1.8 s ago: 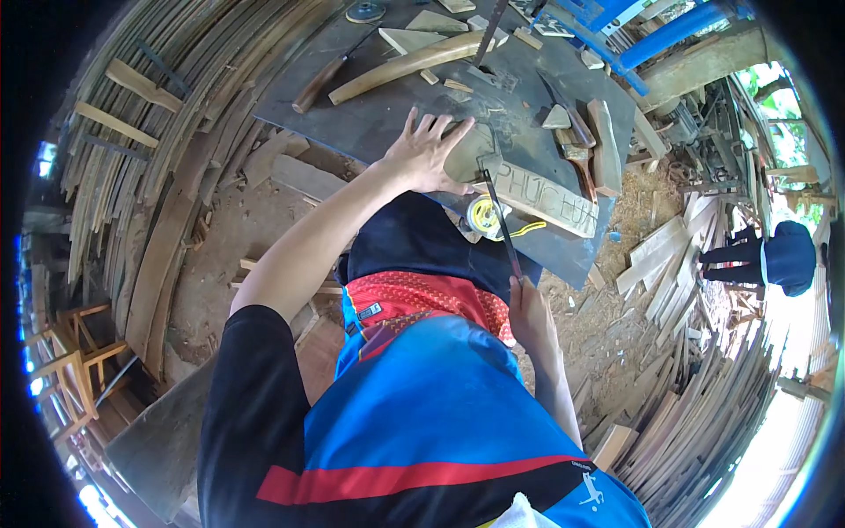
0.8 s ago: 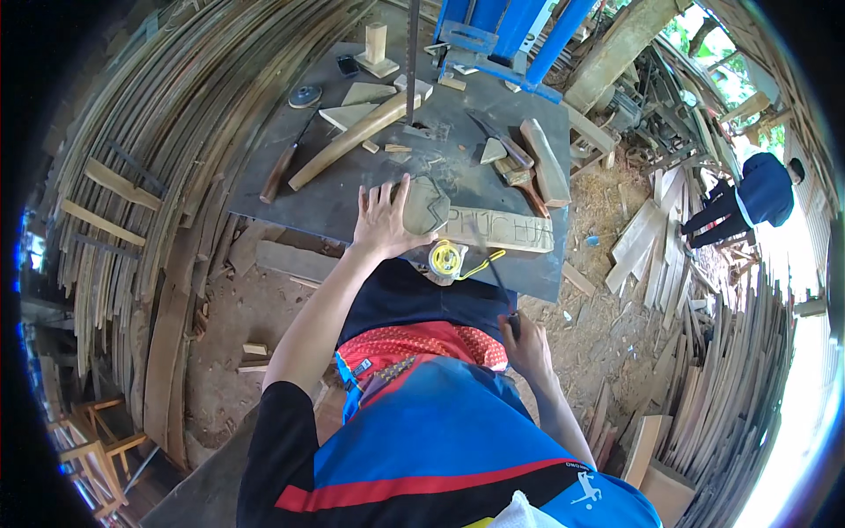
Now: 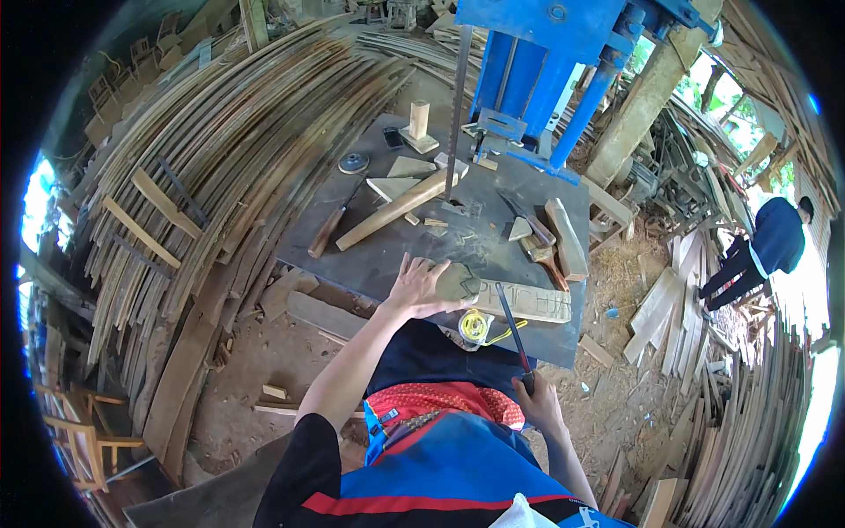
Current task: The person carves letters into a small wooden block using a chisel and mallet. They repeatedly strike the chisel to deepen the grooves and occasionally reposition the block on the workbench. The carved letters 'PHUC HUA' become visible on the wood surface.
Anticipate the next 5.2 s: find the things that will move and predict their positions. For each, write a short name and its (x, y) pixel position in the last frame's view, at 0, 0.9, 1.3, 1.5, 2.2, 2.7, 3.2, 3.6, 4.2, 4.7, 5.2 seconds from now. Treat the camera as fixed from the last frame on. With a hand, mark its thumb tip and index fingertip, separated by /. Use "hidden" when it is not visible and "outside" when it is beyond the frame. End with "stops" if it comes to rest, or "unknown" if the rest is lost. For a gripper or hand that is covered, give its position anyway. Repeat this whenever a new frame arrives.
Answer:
thin hand saw with dark handle: (514, 330) (499, 329) (496, 335) (495, 336) (498, 328) (460, 312) (449, 298) (447, 295) (448, 294) (495, 350) (468, 280)
left hand: (463, 307)/(444, 258) (458, 316)/(451, 257) (459, 319)/(453, 258) (455, 318)/(455, 259) (449, 321)/(439, 257) (422, 260)/(418, 249) (448, 315)/(423, 257) (442, 317)/(420, 259) (444, 313)/(424, 264) (442, 302)/(426, 258) (448, 293)/(433, 257)
right hand: (515, 380)/(526, 385) (503, 378)/(515, 386) (501, 382)/(512, 390) (500, 383)/(512, 389) (501, 373)/(513, 379) (473, 355)/(479, 353) (466, 352)/(468, 338) (459, 340)/(467, 338) (461, 339)/(470, 340) (510, 389)/(516, 394) (482, 321)/(485, 323)

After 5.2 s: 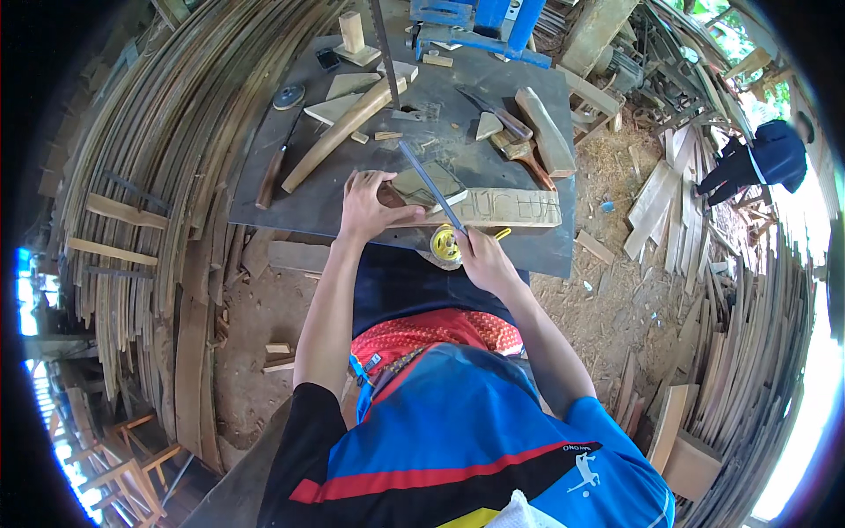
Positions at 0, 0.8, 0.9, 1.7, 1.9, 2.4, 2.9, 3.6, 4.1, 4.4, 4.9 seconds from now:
small wooden block: (428, 187) (432, 186) (436, 184) (445, 175) (451, 190) (448, 181) (444, 170) (444, 181) (436, 189) (437, 189) (441, 175)
thin hand saw with dark handle: (436, 193) (466, 180) (472, 178) (484, 185) (490, 185) (488, 188) (490, 183) (446, 171) (469, 184) (435, 196) (435, 182)
left hand: (416, 211)/(392, 174) (430, 214)/(413, 172) (431, 214)/(415, 172) (448, 196)/(428, 161) (446, 184)/(435, 183) (440, 218)/(433, 177) (432, 180)/(420, 165) (435, 195)/(424, 175) (419, 208)/(420, 184) (420, 206)/(411, 187) (423, 188)/(410, 174)
right hand: (459, 236)/(464, 238) (476, 234)/(477, 245) (480, 234)/(481, 247) (485, 240)/(487, 253) (486, 242)/(489, 254) (484, 241)/(489, 256) (486, 240)/(489, 251) (463, 228)/(472, 234) (480, 241)/(485, 245) (455, 251)/(464, 253) (452, 234)/(463, 234)

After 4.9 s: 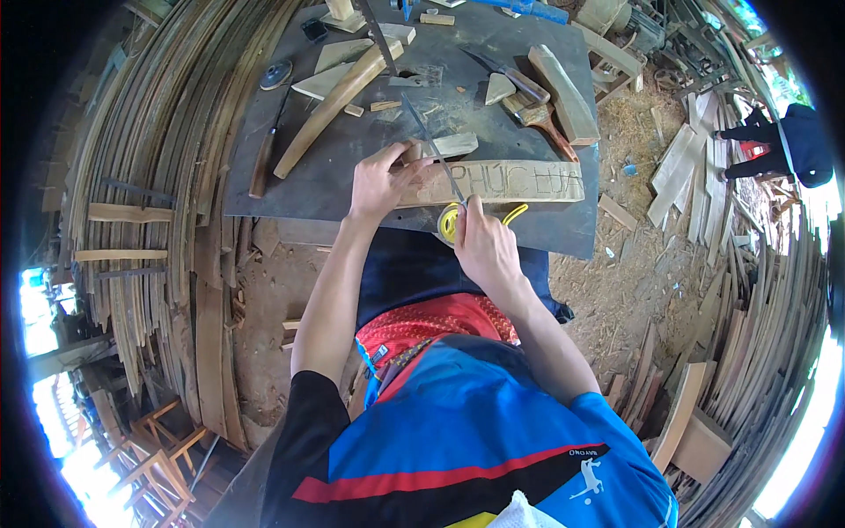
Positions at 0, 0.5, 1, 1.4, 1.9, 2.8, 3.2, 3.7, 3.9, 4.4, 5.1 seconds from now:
thin hand saw with dark handle: (438, 156) (436, 148) (456, 163) (443, 170) (440, 163) (430, 134) (426, 126) (437, 132) stops
left hand: (425, 163)/(411, 148) (426, 157)/(409, 144) (426, 181)/(416, 158) (423, 181)/(416, 157) (425, 177)/(415, 156) (424, 154)/(411, 142) stops
right hand: (460, 213)/(472, 212) (457, 203)/(469, 206) (470, 227)/(479, 229) (464, 234)/(474, 223) (463, 225)/(475, 219) (455, 188)/(468, 193) (451, 179)/(465, 186) (460, 181)/(475, 190) (456, 175)/(470, 185) (458, 175)/(474, 185) (451, 169)/(467, 179)

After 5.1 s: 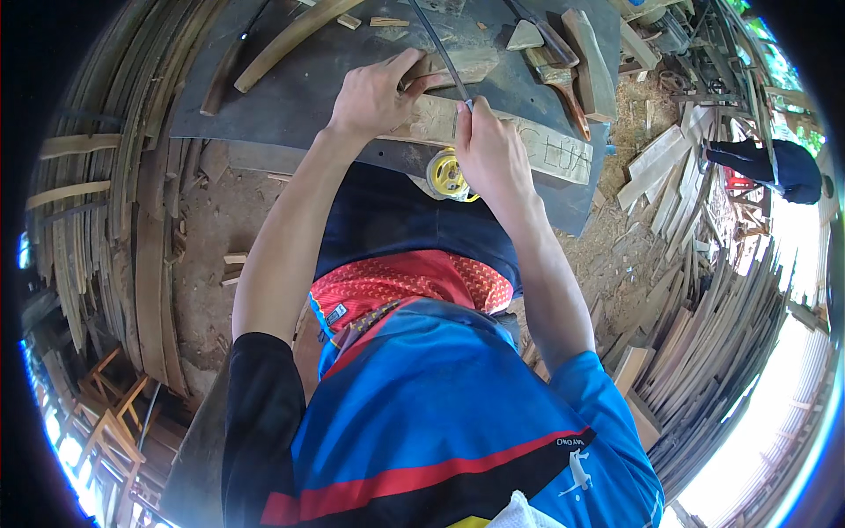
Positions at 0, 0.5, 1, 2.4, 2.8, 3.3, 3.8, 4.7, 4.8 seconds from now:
thin hand saw with dark handle: (448, 58) (448, 61) (449, 62) (461, 83) (464, 89) (463, 82) (465, 89) (543, 97) (511, 85)
right hand: (459, 109)/(473, 124) (457, 100)/(469, 119) (458, 104)/(468, 122) (463, 124)/(470, 142) (464, 134)/(473, 154) (459, 122)/(468, 137) (467, 133)/(476, 148) (534, 168)/(531, 178) (516, 155)/(515, 164)

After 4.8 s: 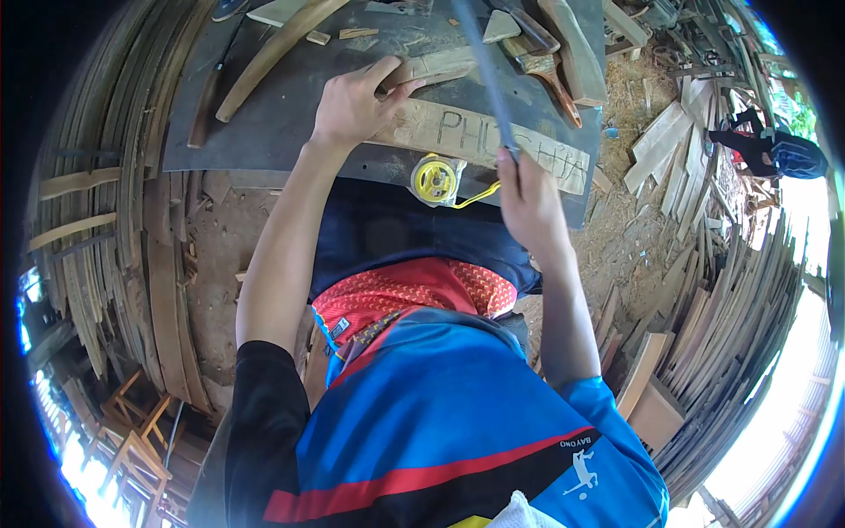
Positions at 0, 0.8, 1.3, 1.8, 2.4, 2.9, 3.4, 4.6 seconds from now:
small wooden block: (434, 67) (438, 70) (440, 71) (448, 57) (437, 76) (439, 108) (433, 110) (463, 72)
thin hand saw with dark handle: (490, 82) (475, 71) (467, 66) (472, 80) (458, 68) (513, 86) (507, 98) (525, 109)
left hand: (417, 85)/(394, 73) (423, 100)/(421, 82) (436, 87)/(422, 74) (411, 88)/(403, 70) (431, 91)/(415, 69) (403, 136)/(425, 107) (396, 140)/(415, 108) (475, 73)/(455, 33)
right hand: (502, 155)/(504, 165) (458, 105)/(457, 103) (478, 117)/(487, 119) (492, 150)/(499, 153) (480, 132)/(486, 141) (505, 157)/(507, 176) (503, 173)/(503, 172) (513, 180)/(513, 181)

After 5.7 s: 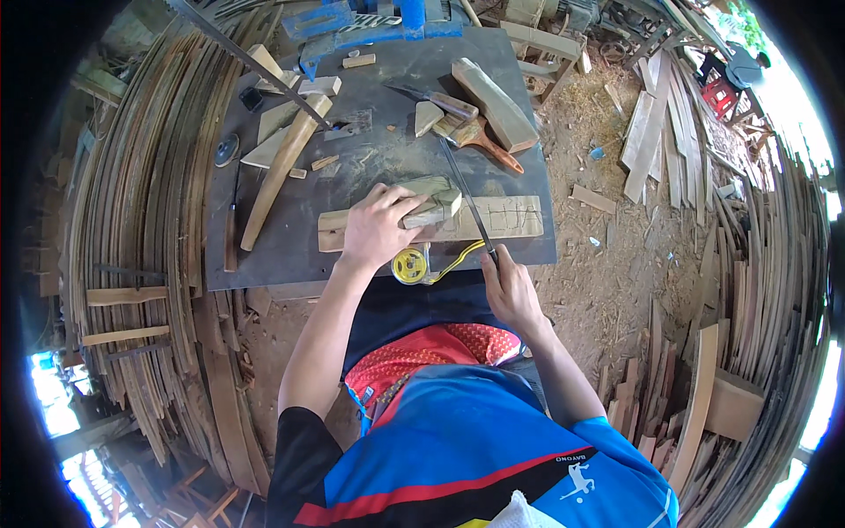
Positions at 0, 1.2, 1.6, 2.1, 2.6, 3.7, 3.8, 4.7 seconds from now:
small wooden block: (429, 202) (431, 170) (429, 169) (425, 170) (443, 182) (423, 171) (429, 169) (431, 168)
thin hand saw with dark handle: (469, 198) (439, 168) (428, 152) (427, 152) (462, 206) (435, 165) (438, 173) (433, 155)
left hand: (417, 224)/(423, 197) (421, 169)/(408, 161) (428, 169)/(407, 154) (425, 168)/(406, 153) (436, 199)/(417, 182) (421, 169)/(400, 152) (428, 175)/(404, 159) (432, 173)/(406, 156)
right hand: (486, 259)/(494, 261) (465, 235)/(474, 227) (455, 210)/(463, 206) (452, 211)/(459, 208) (484, 273)/(494, 268) (461, 227)/(471, 229) (462, 234)/(472, 234) (460, 199)/(471, 202)

